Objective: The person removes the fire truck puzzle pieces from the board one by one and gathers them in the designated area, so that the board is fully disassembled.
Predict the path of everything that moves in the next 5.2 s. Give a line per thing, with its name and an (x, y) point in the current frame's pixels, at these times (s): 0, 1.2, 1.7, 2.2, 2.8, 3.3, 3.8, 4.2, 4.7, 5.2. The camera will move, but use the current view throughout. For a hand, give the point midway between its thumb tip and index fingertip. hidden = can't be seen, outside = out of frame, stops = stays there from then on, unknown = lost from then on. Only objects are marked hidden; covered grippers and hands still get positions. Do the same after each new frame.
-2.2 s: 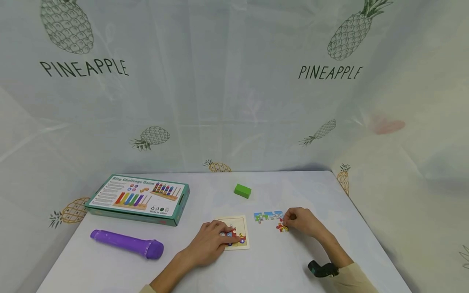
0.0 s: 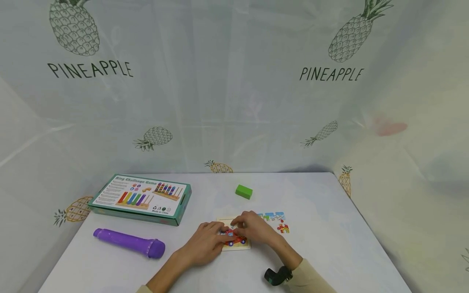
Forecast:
red and blue truck cab puzzle piece: (232, 232) (231, 233) (231, 232) (231, 232) (244, 227) (264, 227) (271, 229) stops
right hand: (233, 232) (233, 232) (234, 230) (234, 230) (247, 225) (268, 223) (275, 226) stops

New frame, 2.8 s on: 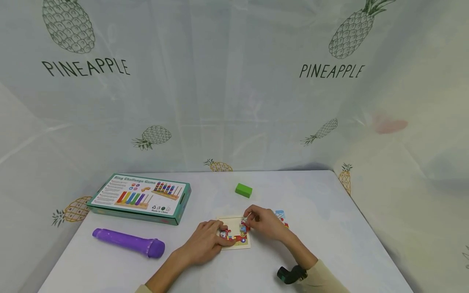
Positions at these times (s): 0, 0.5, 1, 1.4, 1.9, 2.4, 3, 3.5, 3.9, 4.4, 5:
red and blue truck cab puzzle piece: (244, 226) (264, 225) (271, 228) stops
right hand: (247, 224) (267, 222) (275, 225) (275, 225) (275, 225) (275, 224) (274, 222) (274, 223) (273, 222) (255, 223) (232, 232)

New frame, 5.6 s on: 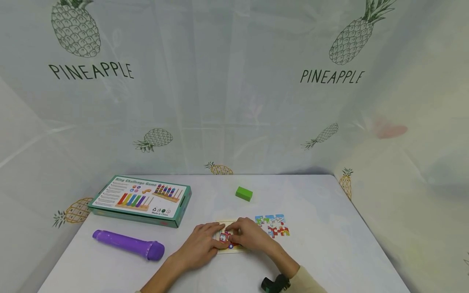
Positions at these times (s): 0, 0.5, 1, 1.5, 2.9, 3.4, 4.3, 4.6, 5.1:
white and red ladder puzzle piece: (224, 236) (223, 236) (223, 237) (223, 236) (225, 234) (247, 228) (255, 233) (255, 234) (261, 233)
right hand: (227, 238) (228, 238) (227, 238) (228, 236) (228, 236) (252, 229) (260, 235) (260, 235) (265, 233)

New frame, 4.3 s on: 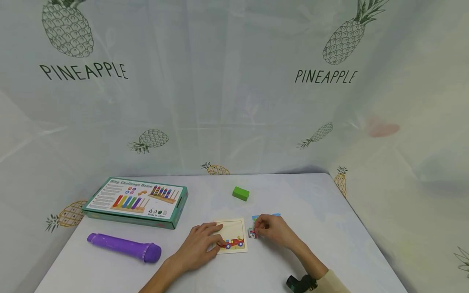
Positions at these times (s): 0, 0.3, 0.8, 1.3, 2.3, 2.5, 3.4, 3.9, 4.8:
right hand: (257, 234) (257, 234) (262, 232) (263, 233) (260, 232) (256, 234) (242, 246) (241, 243) (242, 242)

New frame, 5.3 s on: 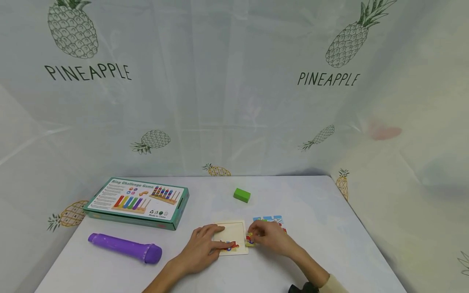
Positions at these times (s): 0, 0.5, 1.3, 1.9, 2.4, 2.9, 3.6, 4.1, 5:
front wheel corner puzzle piece: (250, 240) (262, 243) (284, 243) stops
red puzzle piece with blue wheel: (230, 247) (230, 247) (230, 247) (230, 247) (230, 247) (230, 247) (230, 247) (229, 246) (247, 237)
right hand: (252, 241) (265, 243) (287, 242) (288, 243) (287, 242) (262, 235) (235, 248) (233, 250) (253, 239)

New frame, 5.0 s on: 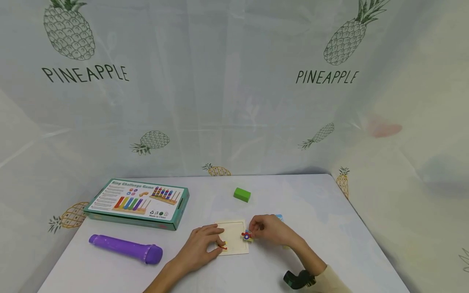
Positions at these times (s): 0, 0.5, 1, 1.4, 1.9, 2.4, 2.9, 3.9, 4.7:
red puzzle piece with blue wheel: (247, 236) (272, 241) (275, 243) stops
red striped corner puzzle piece: (222, 247) (222, 247) (222, 247) (222, 247) (222, 247) (222, 245) (222, 245) (222, 243) (262, 244)
right hand: (253, 238) (276, 241) (279, 243) (279, 243) (271, 241) (242, 244) (226, 250) (223, 246) (263, 242)

